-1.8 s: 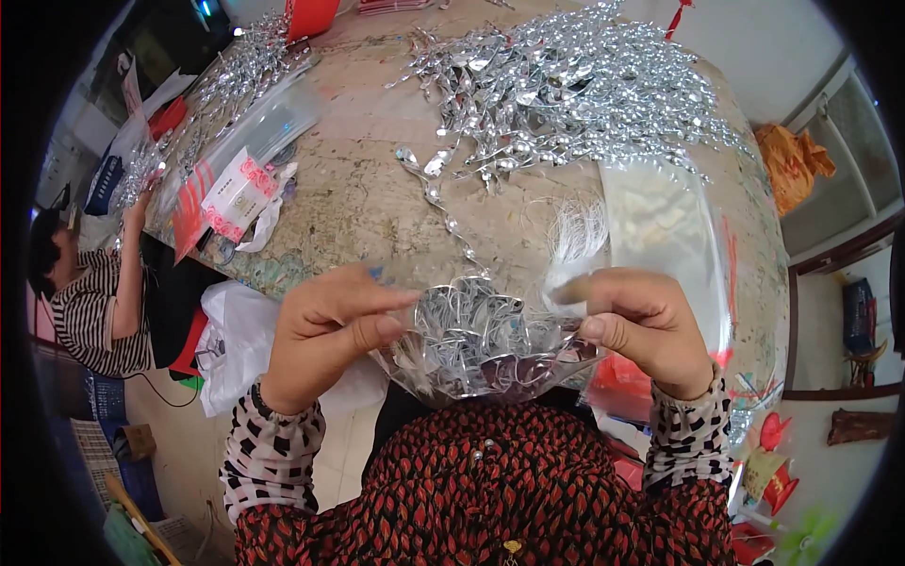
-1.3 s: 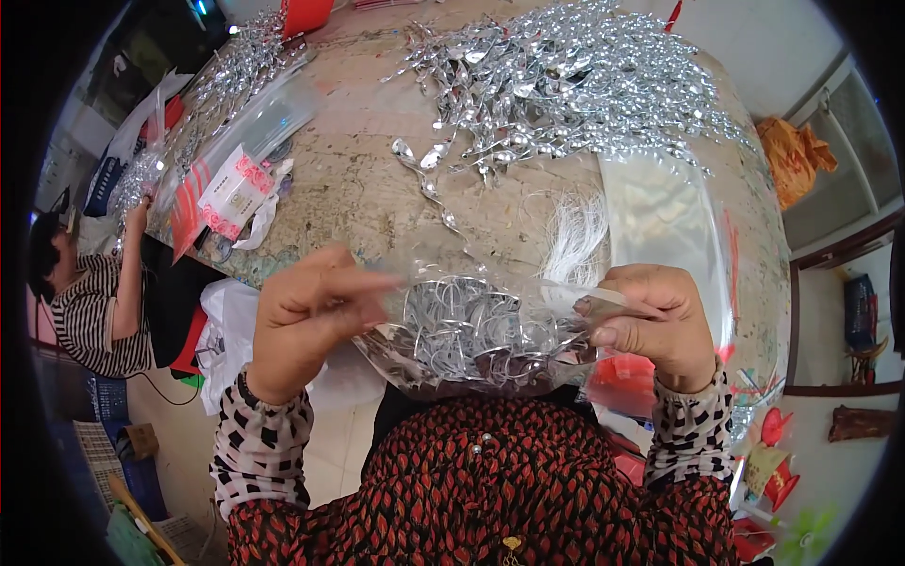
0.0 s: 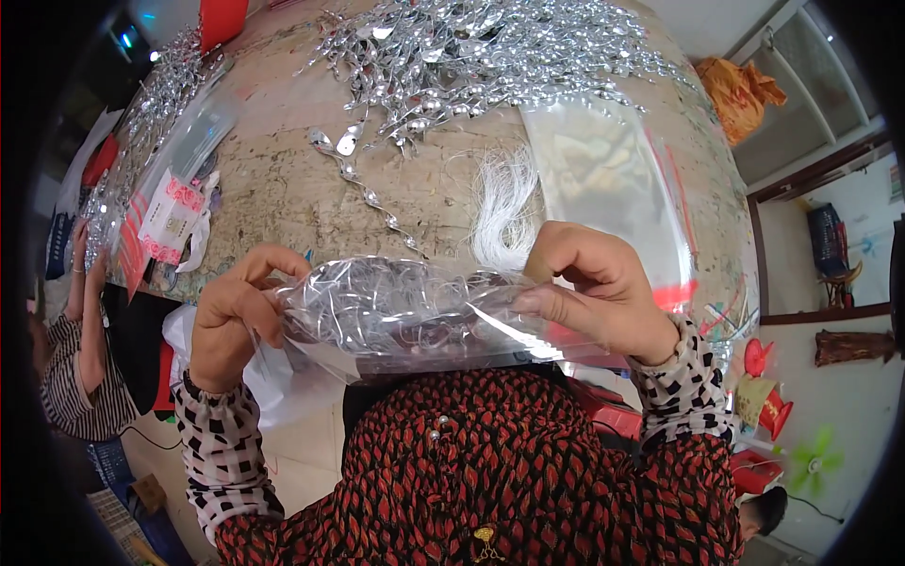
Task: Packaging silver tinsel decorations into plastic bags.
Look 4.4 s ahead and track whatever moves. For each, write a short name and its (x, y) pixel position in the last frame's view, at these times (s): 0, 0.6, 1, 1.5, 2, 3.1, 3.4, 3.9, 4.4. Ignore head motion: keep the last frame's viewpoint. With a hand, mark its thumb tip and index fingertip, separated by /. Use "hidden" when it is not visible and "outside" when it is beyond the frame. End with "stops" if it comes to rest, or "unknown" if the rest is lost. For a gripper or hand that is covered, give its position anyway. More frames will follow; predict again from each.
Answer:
clear plastic bag filled with silver spirals: (407, 317) (404, 320) (404, 316) (392, 315) (377, 321) (382, 320) (386, 321) (404, 316) (409, 327)
left hand: (276, 300)/(276, 344) (281, 317)/(271, 354) (284, 314)/(277, 352) (273, 318)/(273, 351) (270, 328)/(282, 348) (298, 327)/(302, 312) (289, 326)/(293, 323) (304, 323)/(301, 318) (316, 330)/(313, 241)
right hand: (528, 304)/(538, 286) (547, 313)/(532, 316) (552, 289)/(538, 304) (523, 303)/(519, 263) (515, 291)/(529, 308) (509, 313)/(498, 308) (513, 307)/(508, 301) (517, 294)/(497, 278) (521, 333)/(496, 252)

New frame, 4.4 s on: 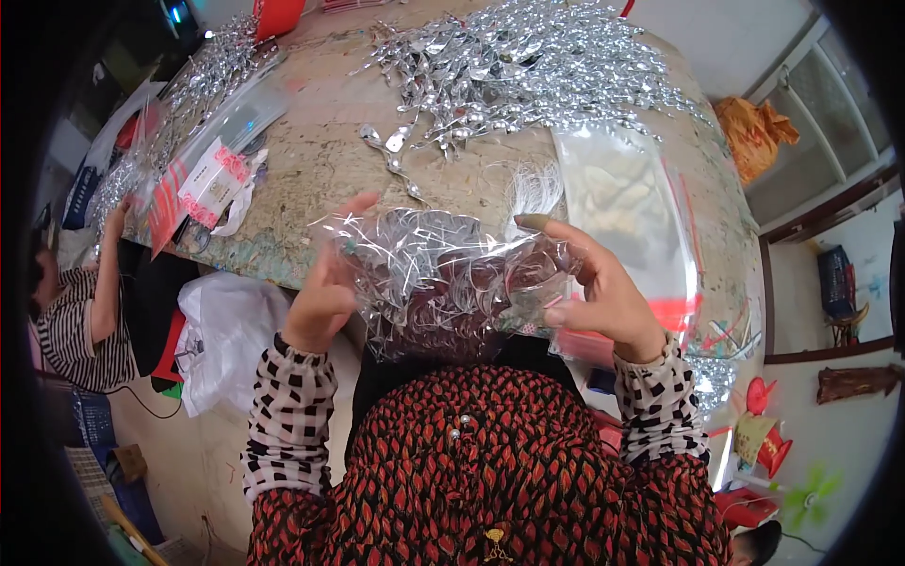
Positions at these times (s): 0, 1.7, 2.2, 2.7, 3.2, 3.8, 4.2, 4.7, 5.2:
clear plastic bag filled with silver spirals: (445, 283) (424, 290) (408, 309) (407, 310) (396, 302) (474, 294) (483, 298) (509, 278) (502, 279)
left hand: (359, 275)/(367, 202) (368, 276)/(375, 264) (320, 278)/(345, 272) (321, 294)/(340, 260) (331, 335)/(312, 258) (440, 308)/(419, 235) (435, 315)/(425, 243) (481, 287)/(483, 246) (507, 307)/(512, 247)
right hand: (544, 300)/(529, 226) (425, 374)/(428, 312) (472, 288)/(462, 253) (471, 282)/(464, 267) (416, 360)/(450, 209) (497, 336)/(515, 222) (511, 333)/(514, 238) (596, 248)/(689, 186) (501, 313)/(553, 216)

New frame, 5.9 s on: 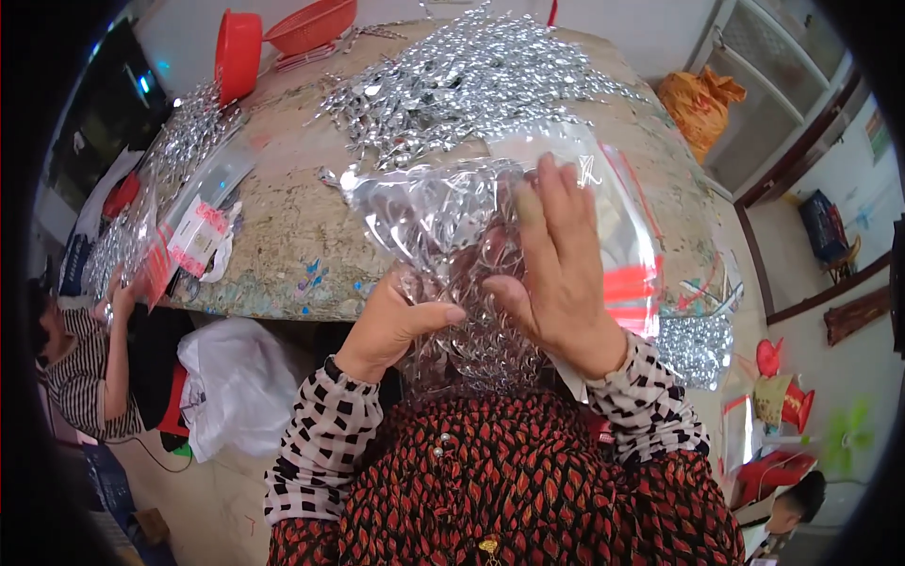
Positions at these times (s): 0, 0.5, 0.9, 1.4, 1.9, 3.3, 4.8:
clear plastic bag filled with silver spirals: (455, 269) (446, 250) (466, 256) (592, 257) (728, 391) (711, 287) (688, 338)
left hand: (455, 309)/(457, 266) (416, 302)/(443, 257) (371, 199)/(405, 181) (578, 157)/(617, 172) (507, 193)/(532, 219) (707, 387)/(708, 357) (476, 361)/(470, 336)
right hand: (475, 299)/(500, 207) (538, 323)/(533, 279) (547, 330)/(542, 287) (631, 367)/(639, 340) (731, 404)/(732, 406) (762, 377)/(759, 350) (663, 311)/(684, 309)

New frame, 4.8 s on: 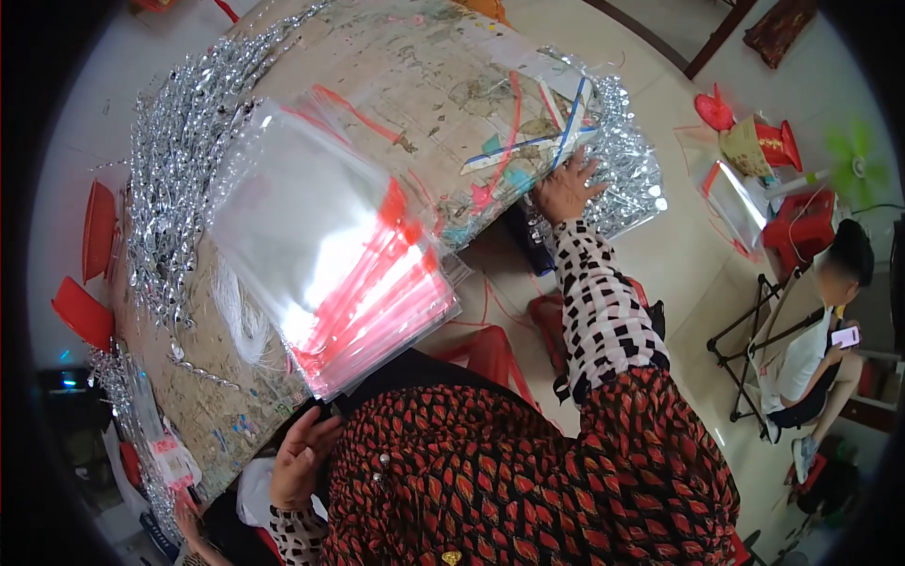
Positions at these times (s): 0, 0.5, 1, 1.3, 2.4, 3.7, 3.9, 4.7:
clear plastic bag filled with silver spirals: (601, 163) (606, 185) (606, 185) hidden hidden hidden hidden hidden
single silver spiral strip: (206, 374) (206, 374) (206, 374) (206, 374) (185, 423) (187, 449) stops
bunch of silver spiral strips: hidden hidden hidden hidden hidden (192, 461) (200, 452) (199, 422)
left hand: (310, 453)/(317, 408) (305, 458)/(311, 413) (298, 487)/(303, 446) (289, 512)/(292, 475) (201, 440)/(196, 433) (203, 440)/(198, 421) (195, 461)/(192, 447) (178, 415)/(188, 388)
right hand: (532, 173)/(557, 150) (549, 177)/(570, 152) (441, 132)/(461, 93) (228, 371)/(218, 352) (201, 335)/(196, 332) (187, 457)/(174, 457) (171, 325)/(163, 324) (124, 409)/(118, 415)

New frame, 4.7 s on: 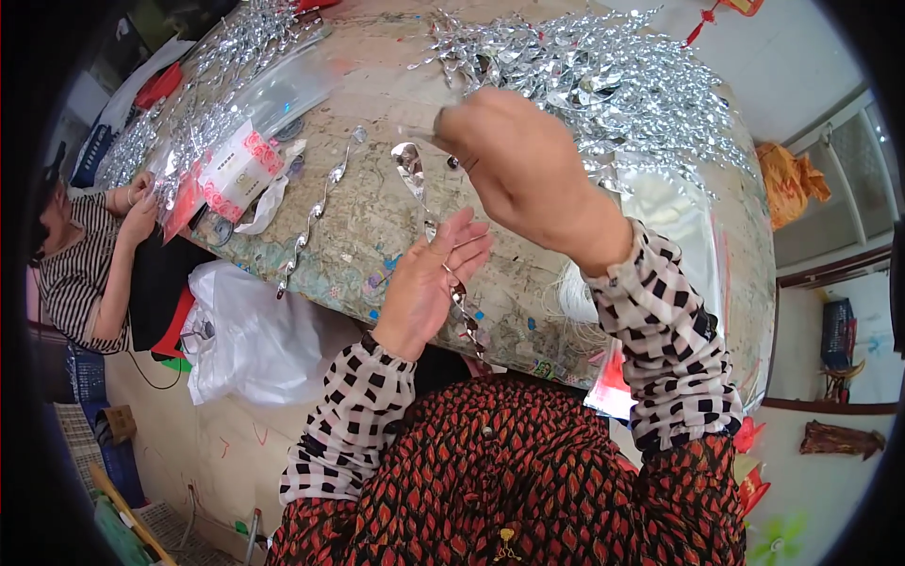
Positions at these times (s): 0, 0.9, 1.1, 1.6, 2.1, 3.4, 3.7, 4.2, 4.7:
bunch of silver spiral strips: (441, 255) (412, 293) (403, 284) (402, 281) (403, 284) (380, 280) (400, 271) (424, 243) (435, 231)
left hand: (440, 224)/(468, 215) (429, 250)/(445, 253) (424, 247)/(435, 250) (419, 244)/(433, 251) (426, 260)/(426, 255) (387, 243)/(397, 240) (401, 242)/(416, 218) (444, 210)/(442, 195) (448, 189)/(454, 191)
right hand: (467, 143)/(456, 129) (461, 221)/(460, 209) (481, 186)/(473, 165) (453, 285)/(433, 265) (567, 196)/(556, 179) (442, 200)/(432, 187) (381, 202)/(377, 189) (460, 95)/(477, 85) (491, 142)/(493, 147)

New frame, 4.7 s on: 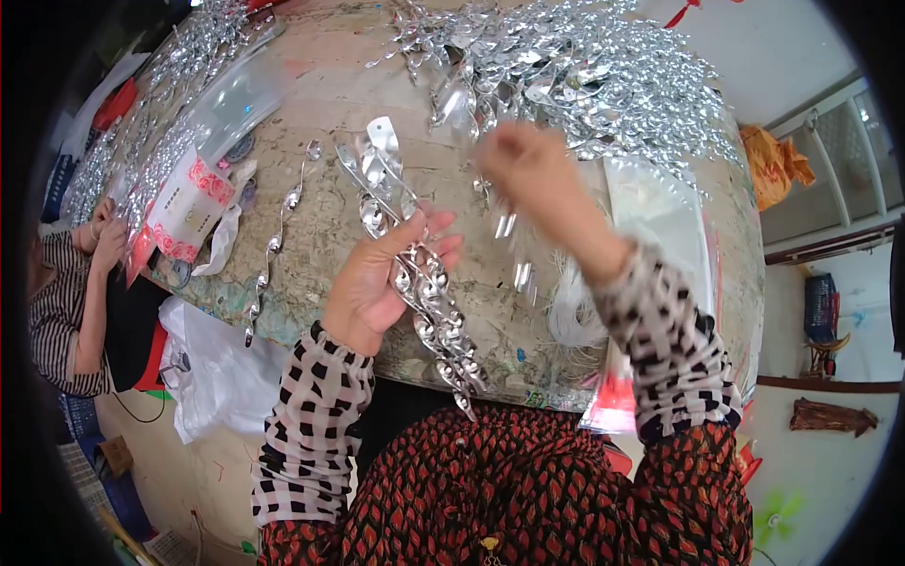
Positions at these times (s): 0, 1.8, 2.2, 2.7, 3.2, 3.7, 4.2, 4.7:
bunch of silver spiral strips: (413, 263) (428, 285) (412, 280) (418, 291) (422, 303) (414, 294) (405, 295) (404, 302)
left hand: (425, 214)/(432, 213) (446, 251)/(452, 243) (434, 244)/(442, 226) (438, 263)/(449, 246) (449, 281)/(458, 267) (428, 284)/(436, 277) (424, 280)/(430, 276) (420, 282)/(429, 281)
right hand: (475, 154)/(475, 158) (489, 280)/(494, 284) (523, 149)/(538, 158) (494, 252)/(503, 258) (489, 279)/(493, 290) (499, 175)/(494, 167) (494, 177)/(486, 165) (498, 223)/(479, 207)

